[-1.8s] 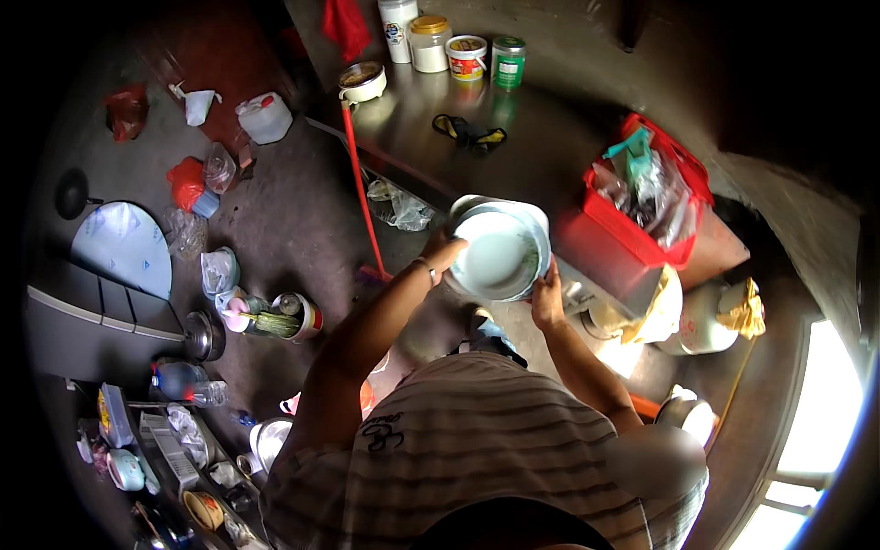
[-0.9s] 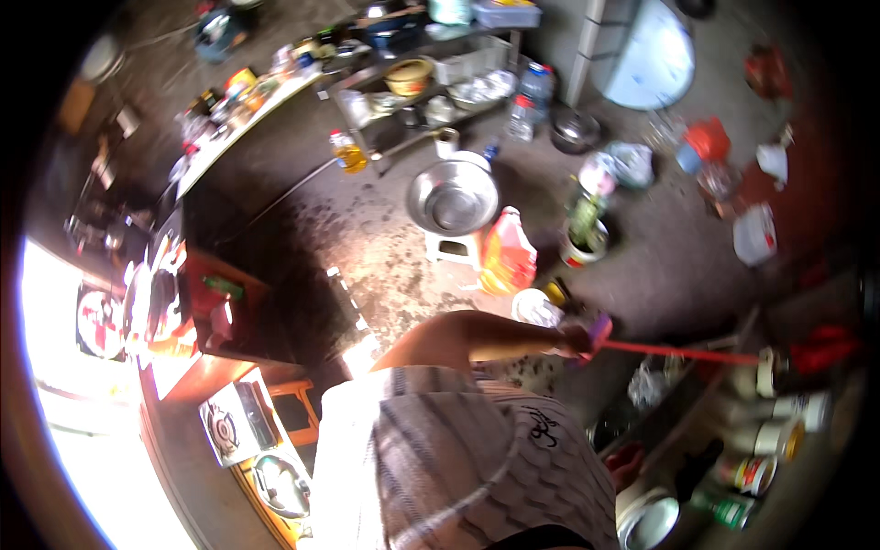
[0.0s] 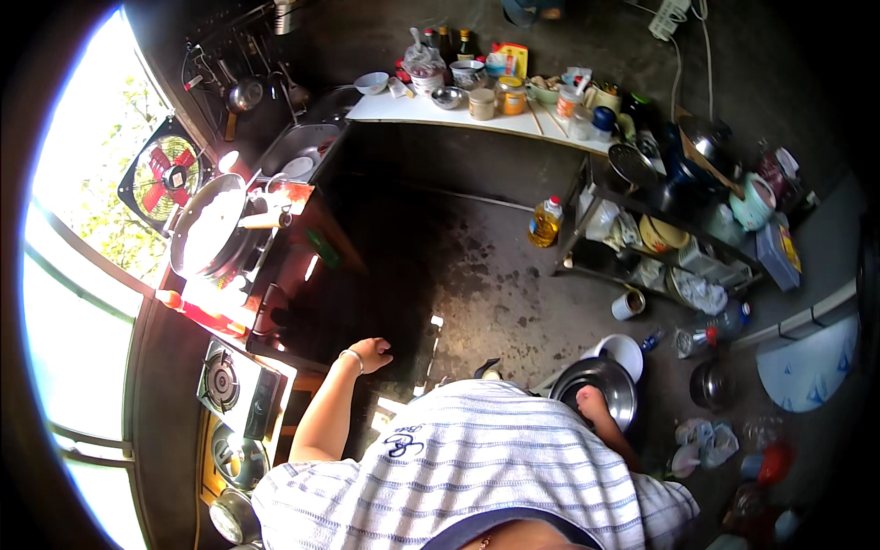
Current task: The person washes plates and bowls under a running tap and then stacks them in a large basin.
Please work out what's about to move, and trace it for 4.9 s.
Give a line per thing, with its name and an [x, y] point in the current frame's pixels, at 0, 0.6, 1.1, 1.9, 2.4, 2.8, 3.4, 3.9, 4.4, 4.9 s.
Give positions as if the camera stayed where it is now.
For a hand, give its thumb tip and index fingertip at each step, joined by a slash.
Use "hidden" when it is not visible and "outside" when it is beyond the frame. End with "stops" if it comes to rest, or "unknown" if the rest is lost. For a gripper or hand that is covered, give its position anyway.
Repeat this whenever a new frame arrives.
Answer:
white bowl with blue pattern: [466, 70] [466, 70] [467, 72] [485, 63] [400, 73] [314, 137] [308, 152] [295, 152] [281, 138] [267, 143]
white bowl with blue pattern: hidden [459, 64] [467, 76] [476, 70] [389, 80] hidden hidden hidden [278, 148] [263, 156]
stainless steel bowl: hidden [461, 68] [471, 83] [476, 77] [390, 88] hidden hidden hidden [277, 154] [262, 160]
stainless steel bowl: hidden [462, 71] [472, 86] [475, 81] [388, 94] hidden hidden hidden [277, 160] [262, 165]
small brown clay lid: hidden [456, 55] [465, 69] [475, 59] [387, 69] [308, 132] [296, 139] [278, 128] [212, 233] [210, 206]
left hand: [388, 356]/[385, 347] [406, 201]/[405, 199] [391, 143]/[392, 141] [378, 105]/[380, 104] [331, 111]/[337, 113] [312, 141]/[297, 153] [306, 148]/[299, 146] [281, 138]/[273, 139] [214, 239]/[207, 242] [214, 205]/[209, 209]
right hand: [575, 393]/[575, 395] [476, 132]/[474, 133] [484, 70]/[493, 75] [493, 65]/[502, 66] [407, 70]/[408, 72] [318, 121]/[308, 116] [311, 144]/[302, 145] [302, 143]/[295, 147] [287, 131]/[282, 137] [272, 133]/[263, 138]

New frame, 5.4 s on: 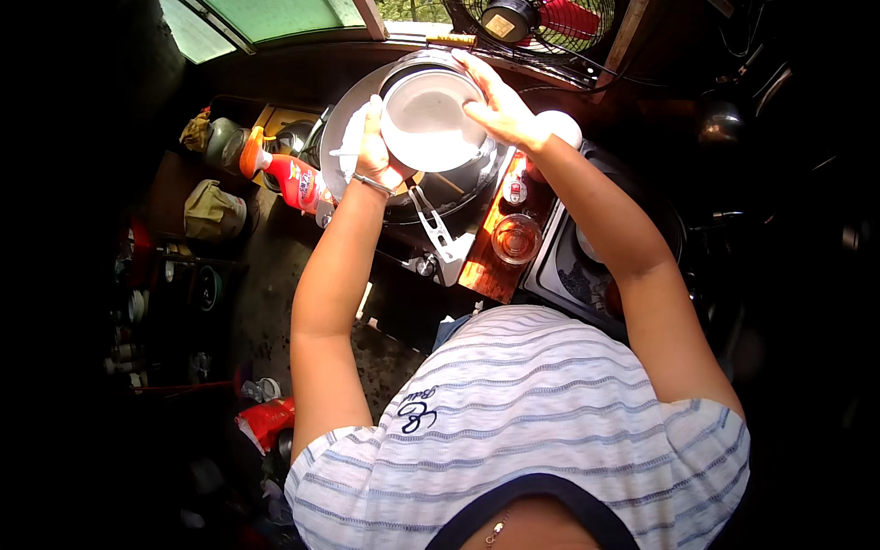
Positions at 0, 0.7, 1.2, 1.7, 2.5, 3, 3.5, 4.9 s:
white bowl with blue pattern: [433, 121] [438, 152] [425, 152] [424, 165] [433, 176] stops
white bowl with blue pattern: [428, 73] [420, 95] [417, 107] [441, 99] [430, 110] stops
stainless steel bowl: [426, 63] [428, 101] [435, 86] [463, 88] [456, 102] stops
stainless steel bowl: [426, 55] [430, 84] [443, 74] [473, 82] [472, 97] stops
white floral dish: [588, 243] [588, 243] [588, 243] [588, 243] [608, 231] [600, 225] [628, 234] [629, 232]
left hand: [376, 96]/[419, 88] [418, 125]/[390, 96] [399, 136]/[404, 119] [389, 134]/[400, 111] [370, 160]/[372, 156] [378, 178]/[381, 168] [606, 204]/[620, 218] [636, 202]/[634, 216]
right hand: [469, 107]/[460, 53] [446, 129]/[463, 130] [461, 146]/[460, 142] [421, 112]/[429, 125] [591, 247]/[597, 240] [615, 223]/[608, 225] [668, 241]/[657, 233] [641, 220]/[648, 205]

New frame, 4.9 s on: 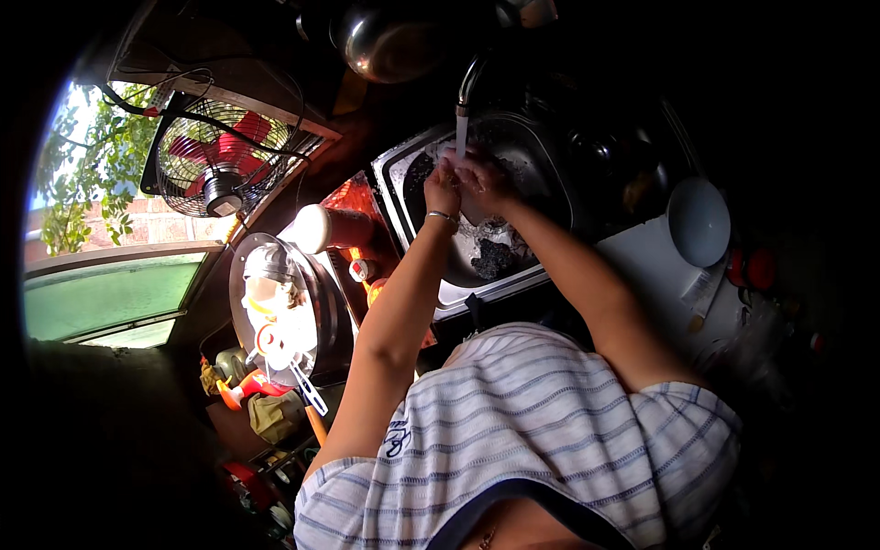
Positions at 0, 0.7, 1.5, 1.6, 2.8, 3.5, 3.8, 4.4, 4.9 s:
white bowl with blue pattern: [296, 330] [296, 330] [296, 330] [296, 330] [320, 318] [319, 308] [277, 312] [264, 336] [265, 324]
small brown clay lid: [270, 340] [270, 340] [270, 340] [270, 340] [272, 323] [282, 311] [283, 317] [287, 331] [290, 344]
white floral dish: [472, 186] [451, 195] [665, 308] [663, 314] hidden hidden hidden hidden hidden
soapy dishcloth: hidden hidden hidden hidden hidden hidden hidden [253, 355] [262, 318]
left hand: [446, 162]/[463, 167] [437, 183]/[439, 175] [523, 300]/[537, 288] [511, 302]/[524, 289] [290, 307]/[300, 298] [287, 292]/[300, 284] [259, 314]/[273, 300] [247, 334]/[254, 319] [248, 325]/[244, 302]
right hand: [465, 168]/[457, 151] [543, 102]/[562, 85] [682, 338]/[696, 330] [678, 326]/[706, 311] [303, 320]/[304, 320] [307, 323]/[295, 302] [257, 302]/[258, 297] [251, 360]/[243, 339] [269, 325]/[256, 310]

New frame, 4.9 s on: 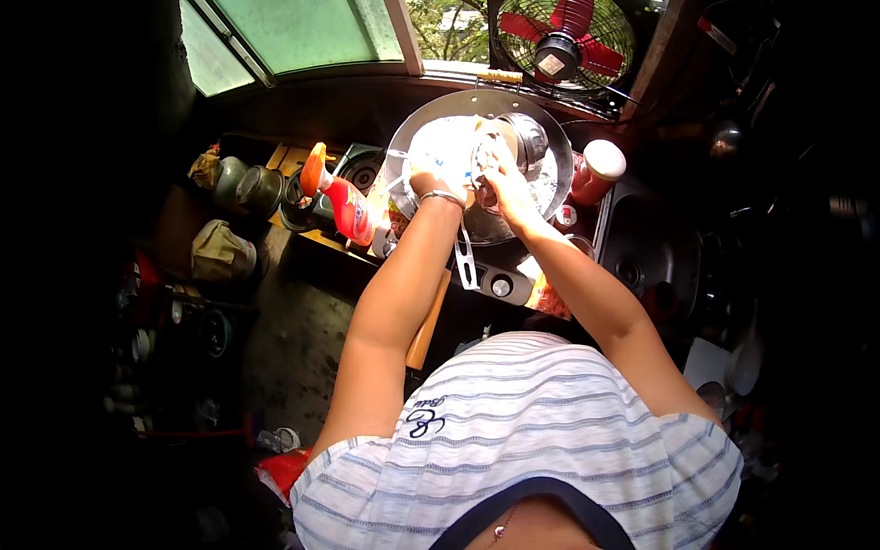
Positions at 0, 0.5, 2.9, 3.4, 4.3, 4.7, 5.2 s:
white bowl with blue pattern: [455, 162] [458, 171] hidden [617, 274] stops
white bowl with blue pattern: [502, 137] [502, 137] [525, 162] [528, 162] [497, 150] [510, 167] [471, 158]
soapy dishcloth: [485, 155] [484, 154] hidden hidden [502, 115] [530, 125] [512, 125]
left hand: [435, 144]/[456, 126] [432, 160]/[442, 149] [509, 161]/[507, 162] [516, 159]/[514, 162] [482, 142]/[498, 136] [477, 158]/[483, 142] [478, 155]/[479, 146]
right hand: [489, 167]/[484, 143] [487, 150]/[479, 132] [506, 184]/[494, 177] [512, 186]/[498, 167] [486, 148]/[481, 127] [530, 115]/[514, 112] [492, 164]/[490, 132]

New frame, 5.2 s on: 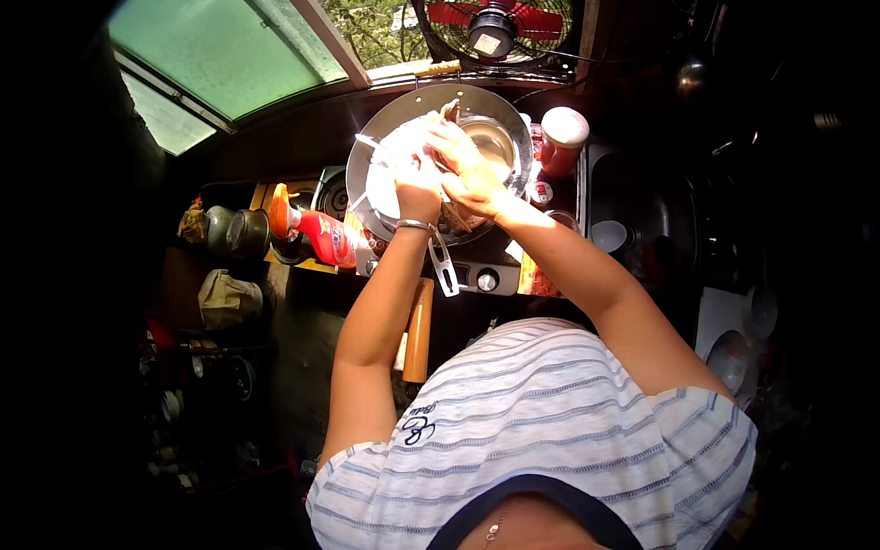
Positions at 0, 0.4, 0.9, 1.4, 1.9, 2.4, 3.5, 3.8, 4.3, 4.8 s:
white bowl with blue pattern: [424, 162] [458, 136] [617, 206] [597, 228] hidden hidden hidden hidden hidden [630, 217]
stainless steel bowl: [485, 147] [485, 147] [485, 147] [468, 139] [475, 144] [477, 142] [459, 138] [429, 141] [446, 155] [437, 157]
soapy dishcloth: [448, 121] [485, 186] [485, 186] [485, 186] [463, 189] hidden [467, 133] [483, 128] [462, 128] [423, 124]
left hand: [428, 158]/[427, 148] [449, 170]/[454, 155] [464, 173]/[464, 146] [461, 152]/[453, 123] [454, 161]/[448, 160] [462, 153]/[439, 148] [419, 131]/[441, 137] [390, 138]/[398, 142] [427, 161]/[434, 146] [447, 171]/[440, 150]
right hand: [441, 165]/[429, 134] [479, 134]/[471, 119] [634, 217]/[636, 199] [611, 219]/[610, 211] [481, 183]/[476, 164] [456, 161]/[450, 162] [466, 112]/[452, 109] [487, 115]/[485, 109] [460, 105]/[442, 113] [421, 122]/[420, 119]

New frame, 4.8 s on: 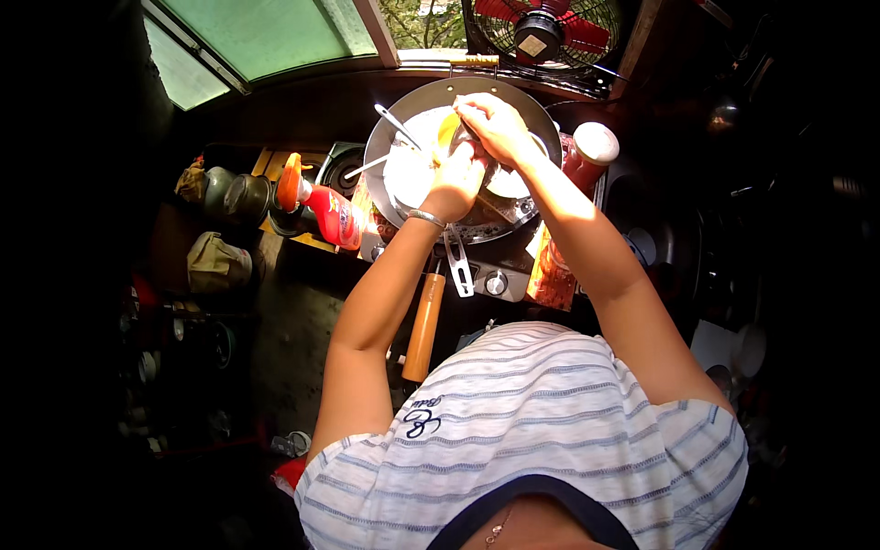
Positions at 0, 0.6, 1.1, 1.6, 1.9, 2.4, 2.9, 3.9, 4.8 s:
stainless steel bowl: [472, 148] [517, 138] [622, 264] hidden hidden hidden hidden hidden [636, 256]
stainless steel bowl: [512, 176] [512, 176] [512, 176] [509, 159] [515, 131] [502, 141] [472, 135] [500, 152] [476, 135]
soapy dishcloth: [469, 113] [520, 195] [489, 179] [501, 166] [502, 133] [504, 122] [506, 110] [508, 111] [488, 165]
left hand: [480, 165]/[477, 142] [522, 197]/[540, 177] [500, 170]/[493, 148] [469, 134]/[474, 137] [502, 140]/[492, 129] [491, 126]/[499, 129] [419, 122]/[452, 124] [485, 160]/[493, 144] [448, 140]/[457, 128]
right hand: [463, 110]/[461, 106] [541, 148]/[547, 121] [645, 254]/[651, 248] [523, 159]/[520, 151] [490, 148]/[487, 136] [475, 165]/[469, 150] [508, 97]/[492, 112] [513, 100]/[489, 102] [475, 135]/[482, 121]

